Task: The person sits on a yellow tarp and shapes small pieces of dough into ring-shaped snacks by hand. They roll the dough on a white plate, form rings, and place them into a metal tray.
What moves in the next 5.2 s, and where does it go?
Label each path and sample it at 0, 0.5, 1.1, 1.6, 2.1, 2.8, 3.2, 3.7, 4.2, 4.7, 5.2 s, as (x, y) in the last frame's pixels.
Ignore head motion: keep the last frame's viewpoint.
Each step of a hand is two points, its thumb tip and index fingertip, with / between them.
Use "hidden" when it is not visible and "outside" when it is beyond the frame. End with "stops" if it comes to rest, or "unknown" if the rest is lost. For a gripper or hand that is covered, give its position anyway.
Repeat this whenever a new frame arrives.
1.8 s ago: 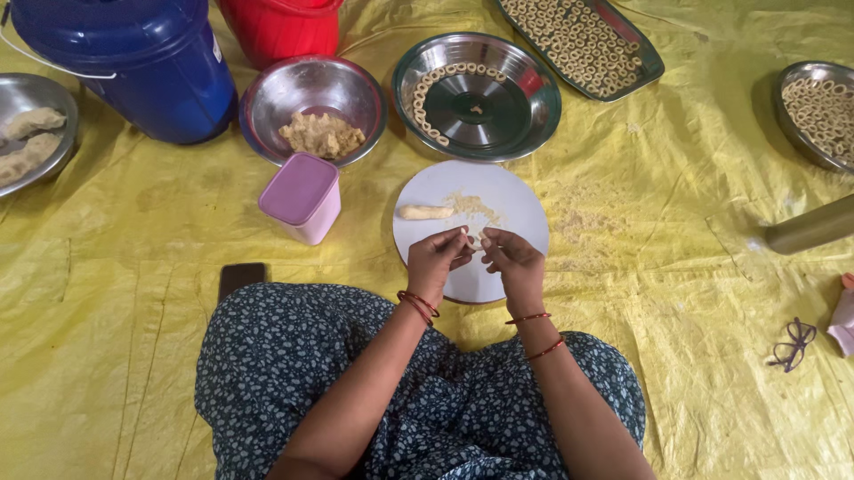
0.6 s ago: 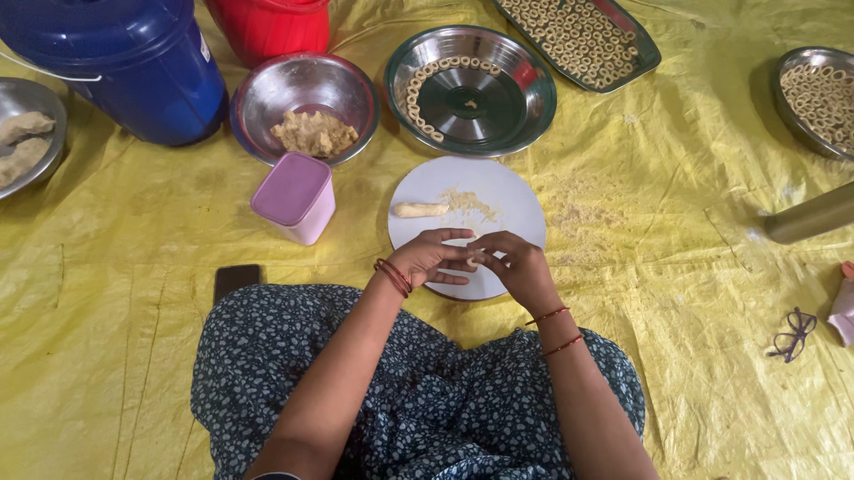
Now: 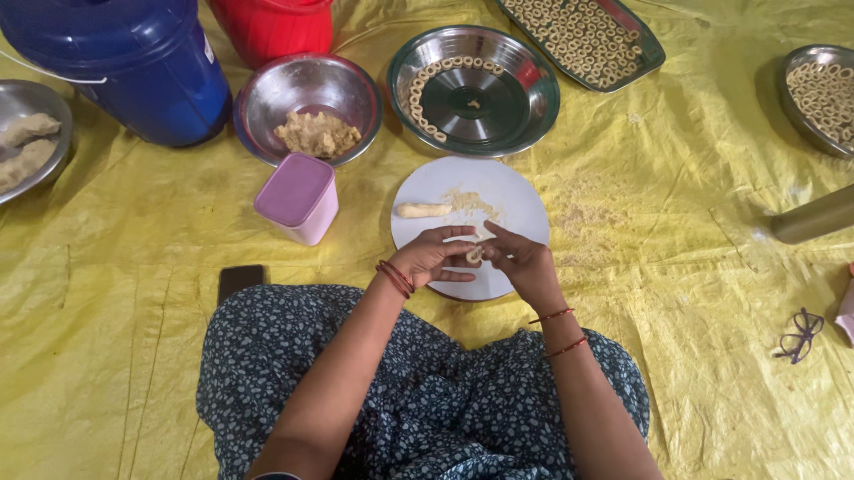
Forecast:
dough ring: (474, 255) (481, 254) (484, 250) (502, 241) (525, 236) (533, 232) (537, 237) (545, 237) (525, 201) (466, 141) hidden
left hand: (472, 244)/(475, 233) (479, 251)/(479, 246) (482, 250)/(480, 226) (573, 291)/(593, 269) (596, 352)/(554, 246) (760, 364)/(675, 265) (739, 341)/(703, 268) (721, 425)/(740, 397) (411, 218)/(422, 204) (411, 192)/(412, 172) (405, 182)/(409, 162)
right hand: (485, 251)/(487, 226) (487, 254)/(488, 232) (490, 260)/(488, 237) (508, 251)/(508, 235) (530, 245)/(527, 234) (537, 237)/(533, 227) (536, 242)/(535, 234) (548, 242)/(546, 231) (545, 214)/(537, 195) (477, 151)/(477, 142) (473, 150)/(471, 150)

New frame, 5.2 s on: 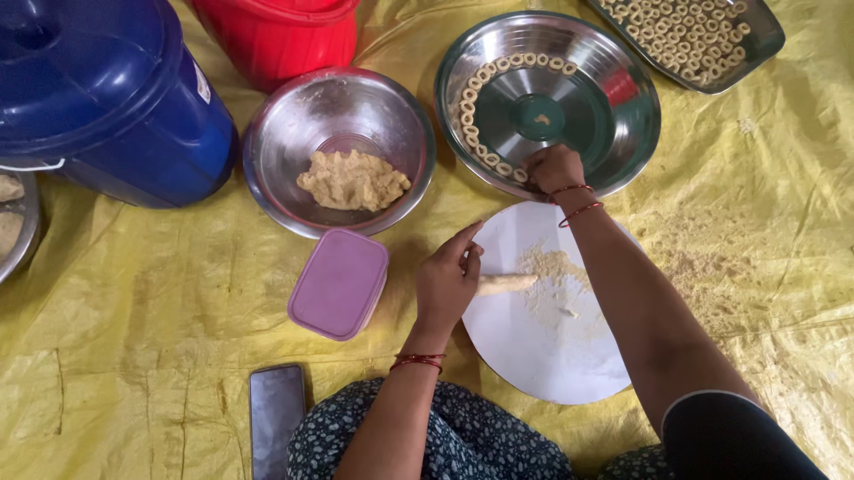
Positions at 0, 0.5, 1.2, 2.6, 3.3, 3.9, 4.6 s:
thick dough log: (504, 283) (504, 283) (509, 278) (510, 272) (493, 266) stops
left hand: (475, 249)/(480, 223) (478, 250)/(480, 227) (504, 299)/(511, 271) (510, 290)/(520, 271) (499, 278)/(493, 262) (493, 281)/(495, 251) (496, 276)/(498, 256)
right hand: (530, 166)/(527, 165) (534, 166)/(538, 164) (566, 324)/(570, 317) (619, 289)/(618, 287) (576, 288)/(626, 251) (575, 241)/(630, 213) (560, 249)/(602, 209)

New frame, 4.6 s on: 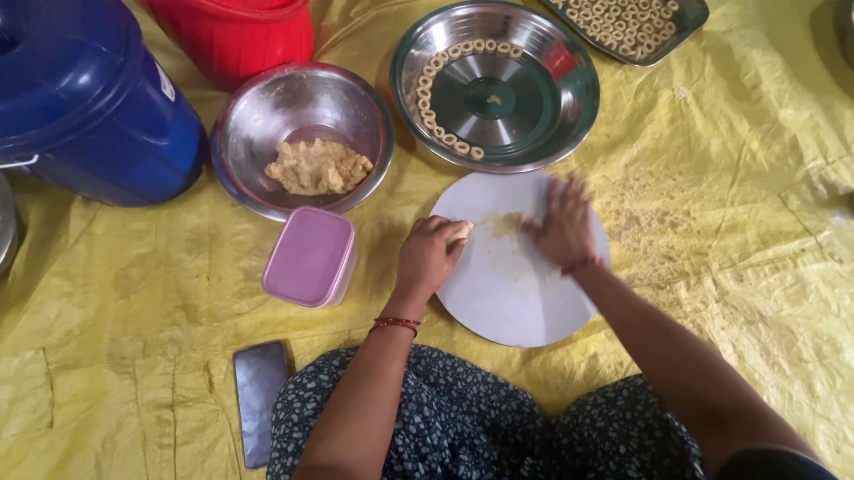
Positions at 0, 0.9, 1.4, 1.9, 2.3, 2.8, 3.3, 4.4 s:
right hand: (522, 216)/(557, 176) (546, 189)/(591, 161) (529, 230)/(571, 195) (477, 283)/(513, 240) (498, 236)/(542, 208) (518, 220)/(538, 196) (531, 289)/(552, 243) (484, 306)/(518, 261)

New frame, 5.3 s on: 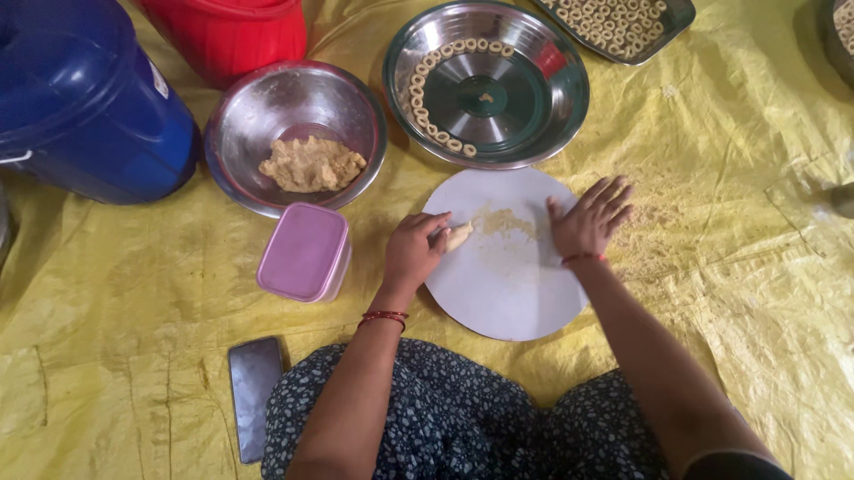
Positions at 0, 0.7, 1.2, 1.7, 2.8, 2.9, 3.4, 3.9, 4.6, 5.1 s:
thin dough rope: hidden (549, 276) (528, 272) hidden (508, 286) (485, 263) (507, 291) (483, 236) (510, 265) (507, 271)
left hand: (446, 229)/(449, 212) (525, 288)/(543, 273) (534, 292)/(529, 272) (565, 242)/(545, 193) (560, 325)/(533, 267) (558, 274)/(529, 222) (568, 335)/(542, 278) (565, 233)/(541, 186) (482, 259)/(488, 223) (482, 243)/(497, 211)
right hand: (547, 194)/(607, 174) (648, 240)/(645, 224) (640, 236)/(635, 219) (635, 236)/(625, 221) (670, 229)/(618, 215) (696, 229)/(620, 208) (709, 226)/(617, 198) (706, 227)/(622, 198) (498, 317)/(537, 269) (478, 328)/(521, 279)

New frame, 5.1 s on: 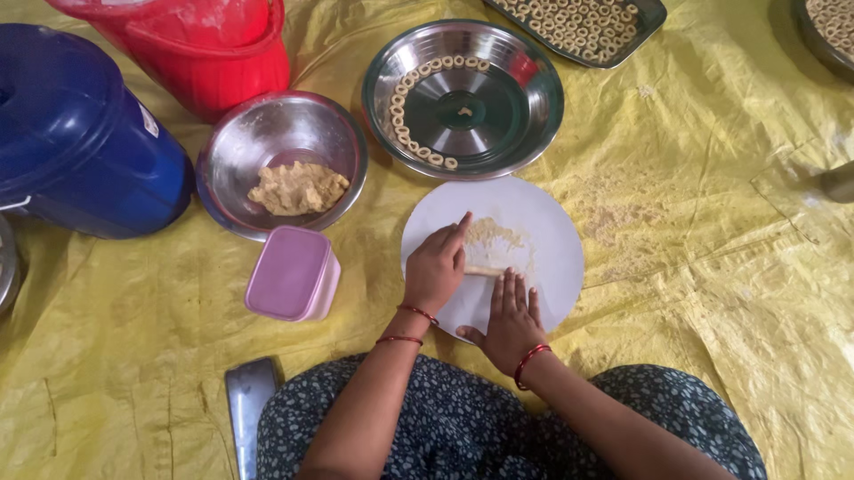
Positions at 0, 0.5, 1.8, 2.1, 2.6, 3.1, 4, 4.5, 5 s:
thin dough rope: (490, 272) (485, 266) (490, 247) (498, 266) (500, 272) (490, 288) (489, 262) (493, 278) (495, 265)
left hand: (458, 244)/(470, 213) (457, 241)/(467, 207) (454, 239)/(466, 207) (456, 241)/(466, 208) (467, 252)/(481, 227) (461, 245)/(472, 219) stops
right hand: (464, 329)/(504, 280) (463, 325)/(500, 273) (481, 278)/(512, 232) (490, 307)/(528, 261) (482, 315)/(519, 260) (465, 346)/(503, 287) (468, 307)/(506, 255) (460, 345)/(496, 285) (471, 321)/(509, 268)

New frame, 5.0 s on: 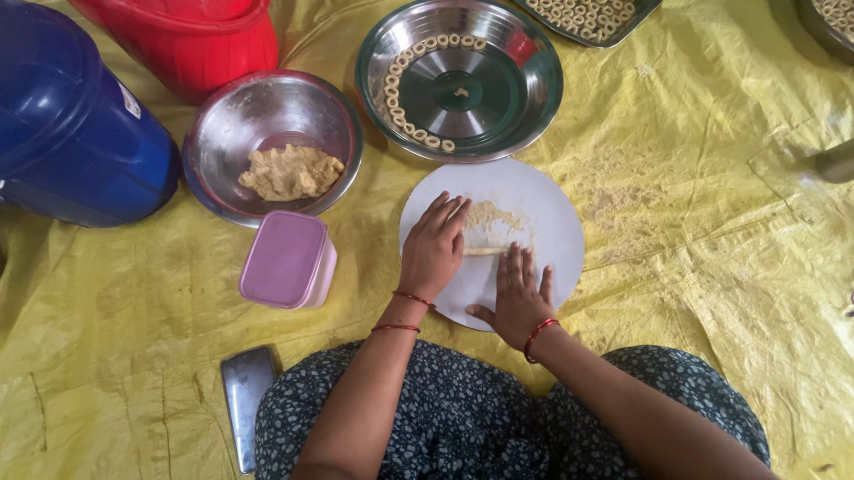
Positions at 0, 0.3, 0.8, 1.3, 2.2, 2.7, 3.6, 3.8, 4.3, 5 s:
thin dough rope: (492, 251) (486, 230) (494, 242) (497, 231) (489, 238) (488, 239) (491, 249) (492, 248) (477, 245) (497, 257)
right hand: (468, 308)/(506, 254) (473, 270)/(501, 213) (477, 270)/(517, 220) (493, 263)/(525, 214) (465, 292)/(500, 239) (461, 293)/(500, 239) (468, 304)/(504, 249) (465, 298)/(490, 238) (458, 279)/(488, 222) (466, 316)/(500, 256)

